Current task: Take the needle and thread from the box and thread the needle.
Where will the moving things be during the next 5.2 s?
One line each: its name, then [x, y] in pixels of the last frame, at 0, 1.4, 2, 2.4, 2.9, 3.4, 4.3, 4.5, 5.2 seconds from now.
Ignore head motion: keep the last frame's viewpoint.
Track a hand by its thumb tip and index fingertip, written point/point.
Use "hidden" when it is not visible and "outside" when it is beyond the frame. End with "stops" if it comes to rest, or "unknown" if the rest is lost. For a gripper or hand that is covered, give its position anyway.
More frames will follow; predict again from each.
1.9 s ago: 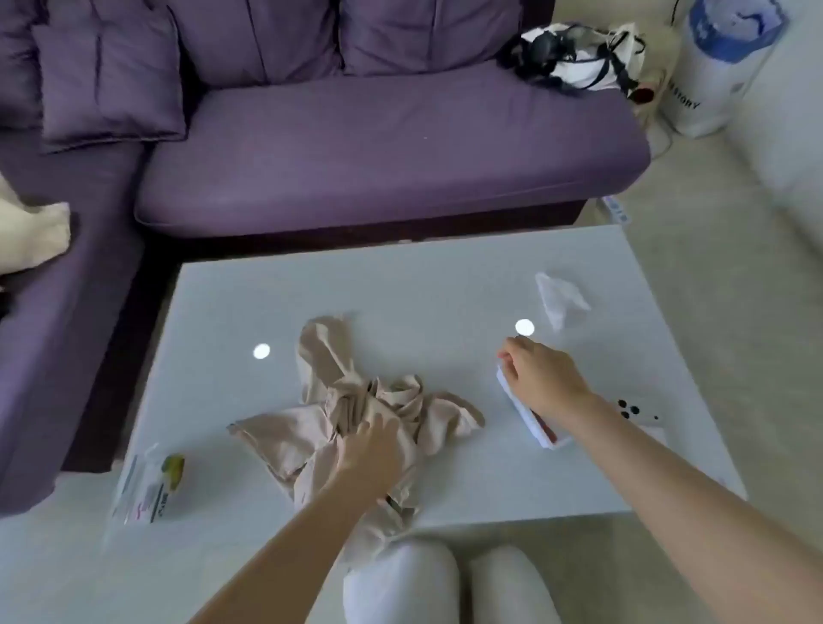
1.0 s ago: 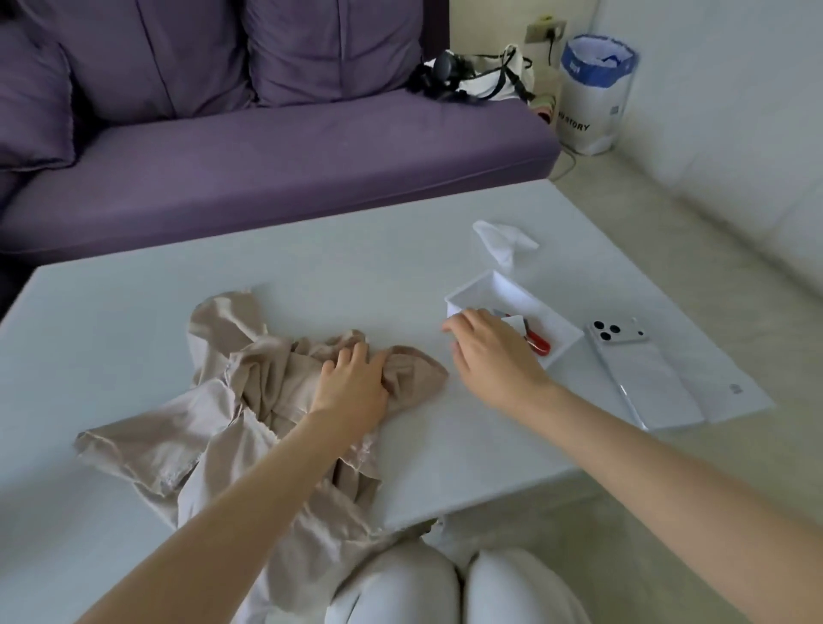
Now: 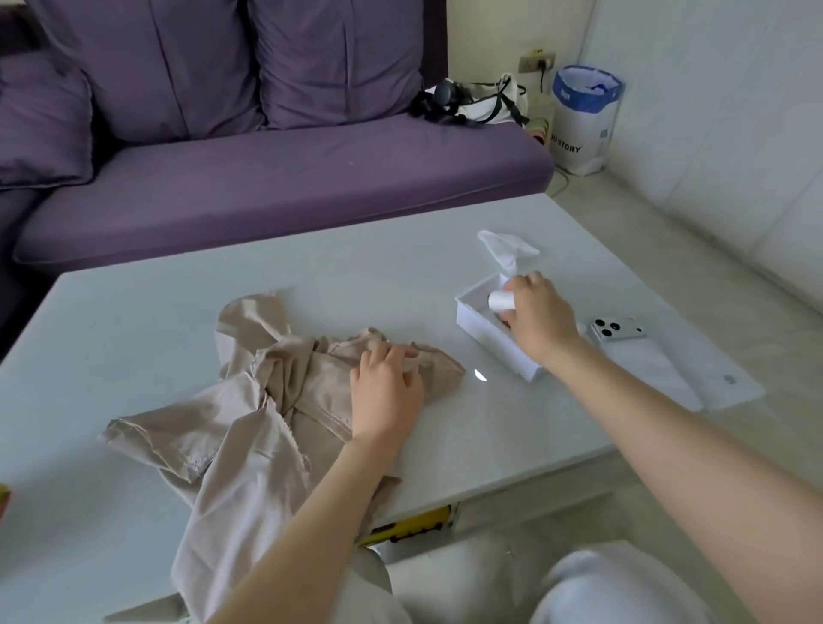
white thread spool: [504, 301] [441, 381] [452, 380] [453, 386] [462, 392] [445, 407] [441, 450] stops
sewing needle: hidden hidden hidden [446, 411] [460, 411] [495, 399] [437, 391] hidden hidden
left hand: [406, 364]/[409, 347] [430, 368]/[431, 366] [439, 368]/[441, 371] [440, 369]/[441, 376] [444, 372]/[444, 377] [436, 385]/[423, 379] [449, 388]/[453, 399] [440, 388]/[442, 397] [415, 389]/[416, 392]
right hand: [511, 303]/[514, 283] [495, 368]/[473, 381] [442, 393]/[432, 399] [445, 409]/[443, 408] [453, 419]/[452, 421] [488, 415]/[482, 418] [450, 411]/[442, 413] [455, 398]/[451, 408] [453, 370]/[463, 380]

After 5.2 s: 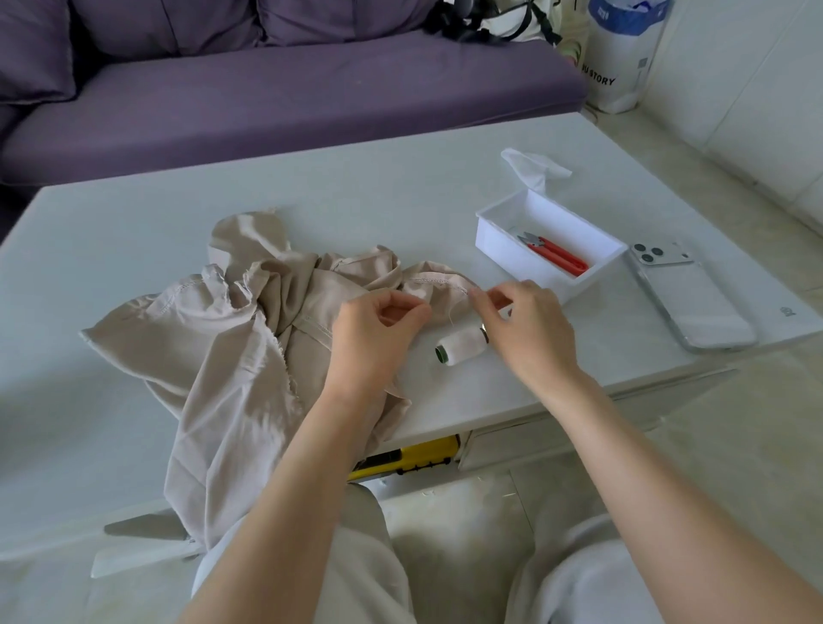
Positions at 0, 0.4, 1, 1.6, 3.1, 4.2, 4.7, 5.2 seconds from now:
sewing needle: hidden hidden hidden [433, 281] [440, 313] [453, 336] [441, 329] [434, 319]
left hand: [429, 302]/[431, 304] [418, 295]/[418, 298] [444, 297]/[450, 304] [442, 284]/[457, 292] [448, 303]/[450, 308] [464, 330]/[472, 336] [451, 317]/[462, 335] [442, 311]/[455, 321]
right hand: [473, 287]/[483, 303] [446, 300]/[448, 318] [448, 315]/[451, 318] [484, 325]/[480, 327] [476, 304]/[463, 307] [454, 337]/[478, 317] [459, 320]/[458, 294] [441, 328]/[438, 321]

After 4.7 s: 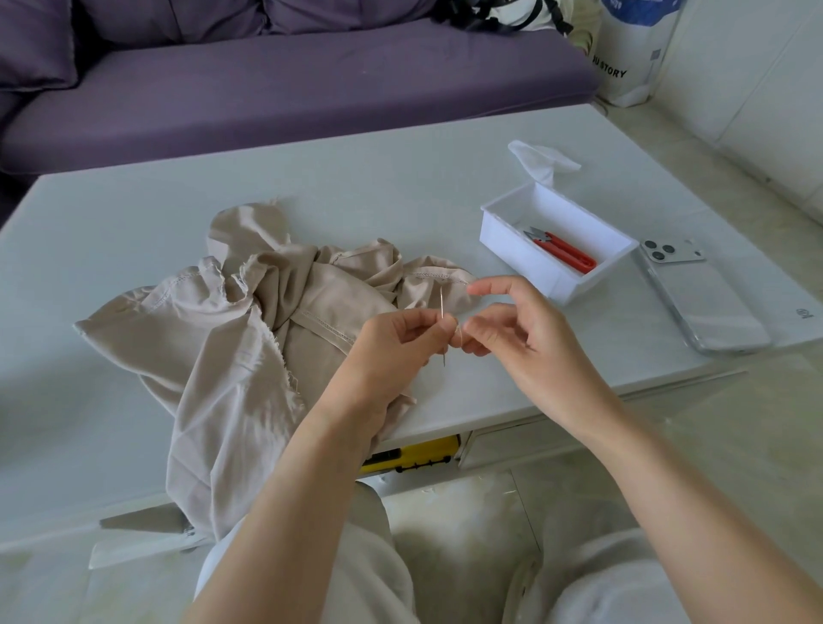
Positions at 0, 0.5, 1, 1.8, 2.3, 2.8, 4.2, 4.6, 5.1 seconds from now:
sewing needle: [442, 327] [435, 316] [432, 316] [434, 321] [450, 335] [432, 330] [453, 342] stops
left hand: [453, 314]/[464, 333] [443, 308]/[457, 319] [442, 307]/[456, 320] [442, 323]/[447, 328] [456, 328]/[460, 333] [445, 318]/[453, 332] [469, 334]/[473, 337] stops
right hand: [461, 318]/[460, 291] [442, 325]/[439, 318] [444, 331]/[441, 324] [469, 322]/[463, 331] [458, 339]/[454, 349] [437, 335]/[435, 318] [467, 312]/[466, 318] stops

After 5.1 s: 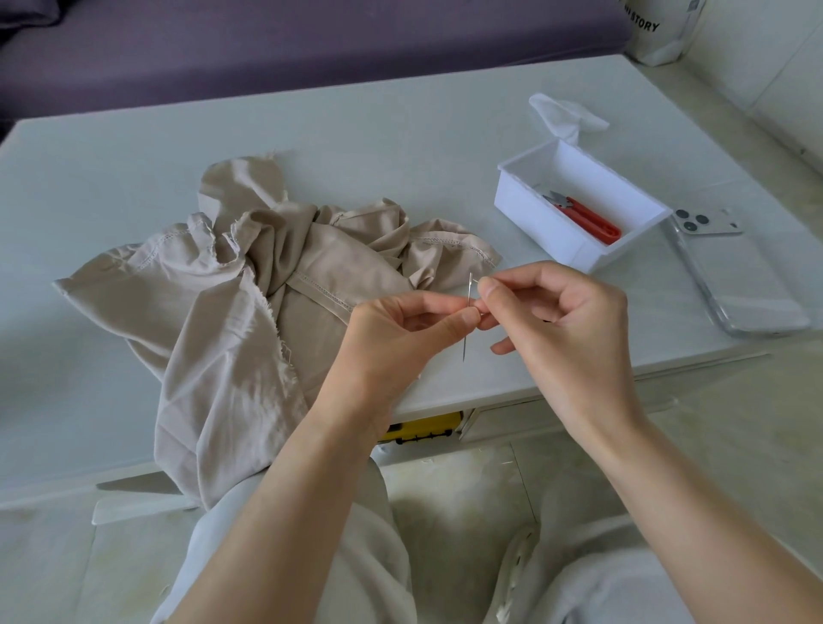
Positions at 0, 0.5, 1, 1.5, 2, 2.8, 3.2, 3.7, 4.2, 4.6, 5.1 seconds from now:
sewing needle: [467, 316] [469, 317] [471, 318] [469, 317] [476, 317] [458, 337] [465, 322] [460, 334] hidden hidden hidden
left hand: [481, 308]/[483, 310] [484, 310]/[485, 312] [483, 314]/[485, 315] [489, 311]/[491, 309] [491, 294]/[493, 276] [435, 270]/[457, 288] [421, 255]/[444, 272] [449, 313]/[456, 308] [431, 308]/[447, 320] [395, 282]/[416, 289] [399, 284]/[400, 259]
right hand: [480, 282]/[478, 288] [481, 281]/[478, 287] [483, 280]/[479, 287] [478, 276]/[477, 284] [485, 271]/[483, 277] [461, 293]/[461, 303] [462, 289]/[467, 304] [458, 307]/[459, 322] [459, 333]/[459, 326] [474, 329]/[465, 315] [473, 328]/[470, 300]

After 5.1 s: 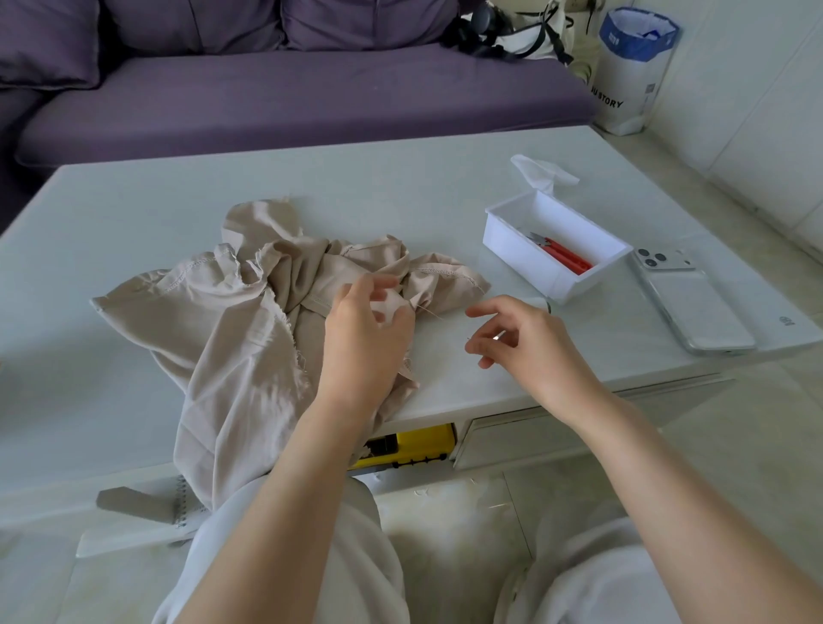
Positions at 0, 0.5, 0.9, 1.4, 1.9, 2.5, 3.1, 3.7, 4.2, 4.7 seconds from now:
sewing needle: hidden [493, 347] [497, 345] [475, 334] [451, 302] [497, 333] [498, 336] [462, 314] stops
left hand: [402, 301]/[403, 280] [488, 344]/[484, 343] [502, 337]/[488, 339] [475, 320]/[482, 321] [446, 291]/[453, 292] [501, 328]/[510, 334] [504, 327]/[513, 334] [473, 302]/[471, 301] [470, 306]/[473, 316] [468, 304]/[478, 317]
right hand: [466, 341]/[463, 316] [467, 322]/[473, 307] [471, 313]/[480, 304] [489, 310]/[481, 300] [491, 326]/[482, 322] [492, 297]/[479, 324] [491, 299]/[483, 322] [491, 299]/[492, 307] [482, 304]/[484, 313] [466, 316]/[459, 305]

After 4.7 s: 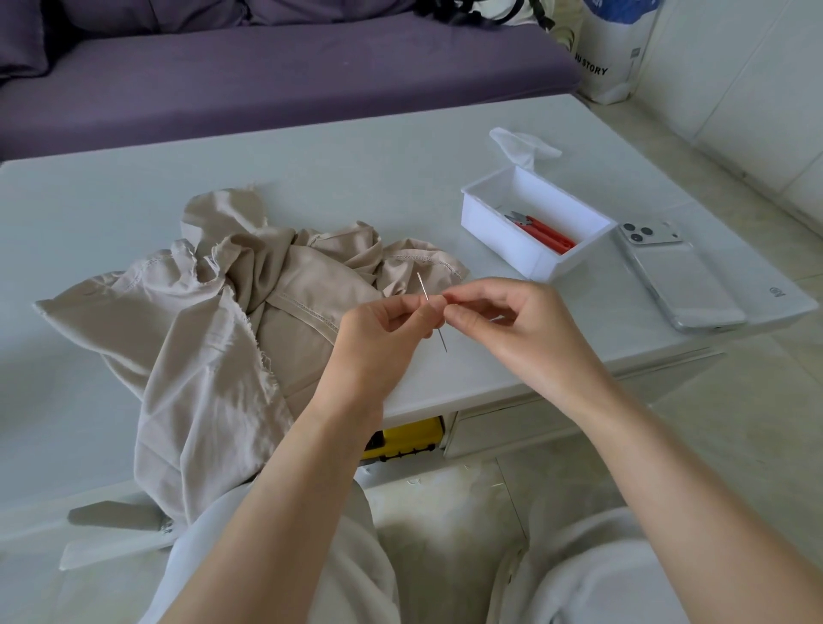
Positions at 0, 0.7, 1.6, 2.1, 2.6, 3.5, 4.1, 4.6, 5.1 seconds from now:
sewing needle: [432, 311] [438, 317] stops
left hand: [441, 294]/[451, 308] [451, 307]/[441, 309] [462, 308]/[455, 316] [467, 308]/[457, 316] [466, 307]/[457, 314] stops
right hand: [438, 308]/[428, 297] [468, 279]/[465, 281] [454, 286]/[450, 287] [453, 289]/[448, 289] [452, 289]/[449, 288] [449, 289]/[446, 286] [456, 282]/[448, 281] [454, 292]/[445, 291] [454, 291]/[445, 292]

